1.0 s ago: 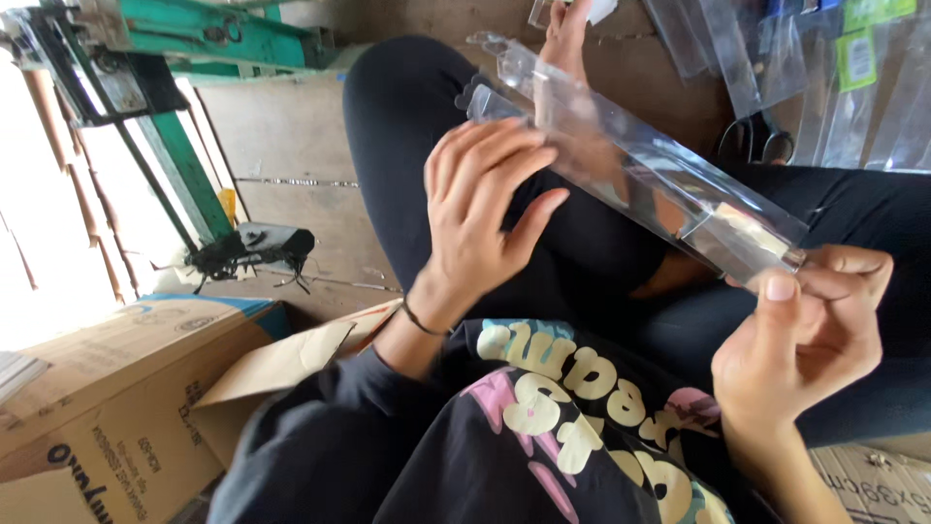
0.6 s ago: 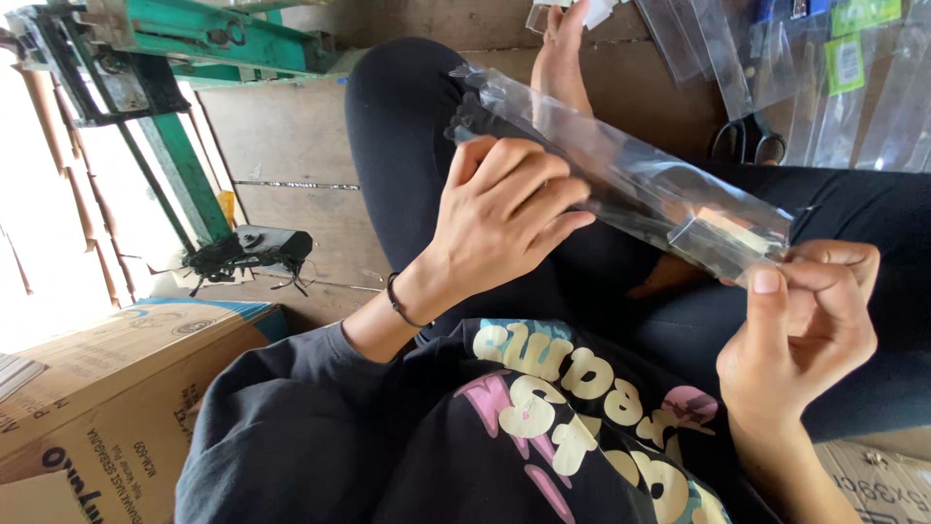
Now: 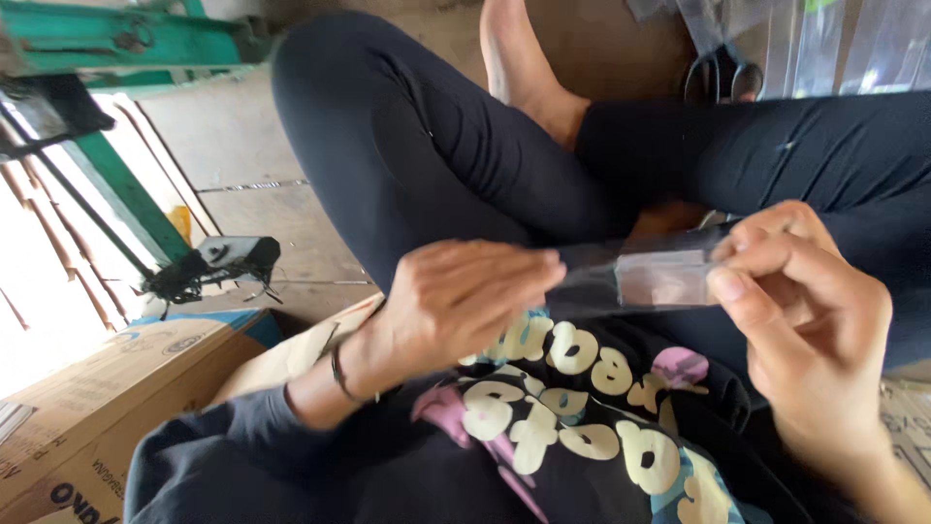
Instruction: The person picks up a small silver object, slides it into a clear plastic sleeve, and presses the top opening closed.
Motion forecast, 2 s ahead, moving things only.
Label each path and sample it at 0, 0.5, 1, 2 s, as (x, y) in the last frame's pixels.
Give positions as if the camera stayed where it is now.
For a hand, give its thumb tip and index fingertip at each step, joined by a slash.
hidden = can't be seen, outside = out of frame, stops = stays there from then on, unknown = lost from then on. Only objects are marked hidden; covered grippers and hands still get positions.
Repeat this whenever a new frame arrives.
clear plastic sleeve: (579, 279) (563, 292) stops
left hand: (544, 295)/(559, 271) (531, 303)/(558, 297) (546, 284)/(555, 271) (549, 295)/(557, 285)
right hand: (720, 273)/(721, 289) (675, 259)/(678, 271) (674, 254)/(678, 262) (679, 256)/(685, 267)

